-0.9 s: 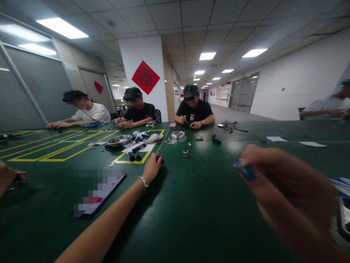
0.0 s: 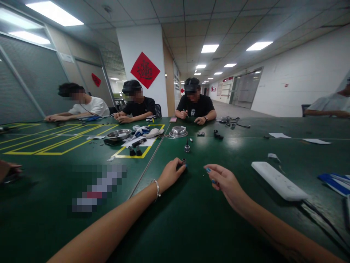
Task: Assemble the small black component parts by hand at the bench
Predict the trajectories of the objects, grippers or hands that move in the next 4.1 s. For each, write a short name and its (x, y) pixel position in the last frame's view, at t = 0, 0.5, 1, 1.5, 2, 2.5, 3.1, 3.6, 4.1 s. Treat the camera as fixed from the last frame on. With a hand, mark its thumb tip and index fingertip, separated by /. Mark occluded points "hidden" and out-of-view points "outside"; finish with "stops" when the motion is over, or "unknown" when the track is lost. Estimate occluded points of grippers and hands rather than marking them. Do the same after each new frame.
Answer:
small black and metal insert: (183, 161) (196, 171) (198, 177) (213, 176) (199, 179) (200, 179) (202, 179) (204, 179) hidden
left hand: (185, 167)/(184, 167) (196, 178)/(195, 177) (199, 186)/(197, 182) (207, 198)/(204, 188) (204, 191)/(203, 177) (205, 191)/(204, 174) (203, 191)/(203, 171) (203, 190)/(204, 169) (209, 195)/(214, 189)
right hand: (207, 172)/(203, 170) (210, 168)/(210, 179) (201, 181)/(202, 174) (211, 179)/(210, 178) (203, 184)/(201, 184) (204, 184)/(200, 183) (202, 182)/(200, 180) (200, 183)/(204, 181) (216, 168)/(211, 164)

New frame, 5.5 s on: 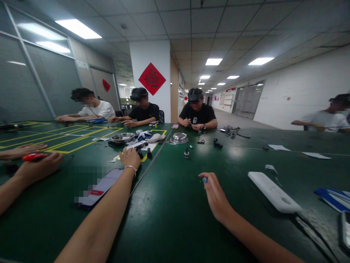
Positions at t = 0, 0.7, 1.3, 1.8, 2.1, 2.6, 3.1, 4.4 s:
black plastic housing: hidden hidden hidden (179, 165) (191, 182) (185, 180) (183, 180) (191, 193)
small black and metal insert: hidden hidden hidden hidden hidden (189, 212) (191, 204) (198, 188)
left hand: (135, 154)/(135, 149) (143, 157)/(137, 152) (148, 161)/(146, 159) (177, 168)/(179, 163) (190, 187)/(192, 177) (183, 183)/(187, 177) (183, 185)/(189, 173) (196, 199)/(197, 193)
right hand: (206, 180)/(199, 177) (200, 185)/(195, 182) (197, 189)/(192, 186) (197, 189)/(192, 186) (199, 188)/(194, 182) (194, 202)/(184, 189) (191, 208)/(183, 203) (197, 192)/(194, 189)

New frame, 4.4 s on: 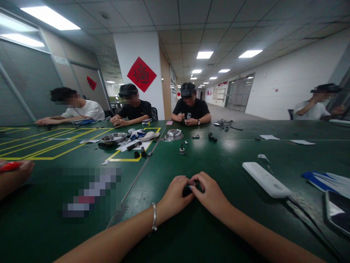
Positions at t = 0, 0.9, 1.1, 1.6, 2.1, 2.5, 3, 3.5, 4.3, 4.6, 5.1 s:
black plastic housing: (188, 190) (188, 188) (188, 188) (188, 189) (188, 189) (186, 191) (132, 167) (131, 162) (129, 155) stops
left hand: (193, 195)/(194, 189) (195, 190)/(197, 184) (195, 192)/(194, 176) (195, 194)/(195, 176) (195, 193)/(195, 178) (186, 196)/(194, 183) (132, 166)/(133, 162) (131, 150)/(126, 147) (151, 156)/(143, 153) (159, 153)/(154, 150) (154, 155)/(157, 154)
right hand: (194, 188)/(191, 185) (198, 180)/(195, 177) (196, 185)/(191, 174) (194, 187)/(191, 173) (196, 188)/(186, 173) (196, 184)/(193, 165) (192, 188)/(188, 171) (195, 184)/(191, 170) (194, 187)/(190, 172) (194, 187)/(190, 173) (192, 192)/(186, 178)

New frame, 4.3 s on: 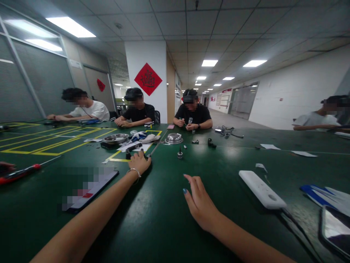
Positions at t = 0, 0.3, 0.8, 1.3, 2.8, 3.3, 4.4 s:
black plastic housing: hidden hidden hidden hidden (172, 186) (176, 192) (176, 193)
small black and metal insert: hidden hidden hidden (160, 162) (188, 182) (179, 184) (183, 181)
left hand: (150, 158)/(142, 154) (157, 155)/(153, 152) (153, 157)/(156, 156) (159, 163)/(164, 161) (182, 194)/(179, 168) (186, 201)/(184, 175) (186, 201)/(186, 177)
right hand: (187, 191)/(185, 176) (187, 191)/(184, 177) (185, 195)/(180, 182) (185, 196)/(180, 182) (192, 187)/(189, 182) (192, 187)/(185, 180) (194, 184)/(189, 176)

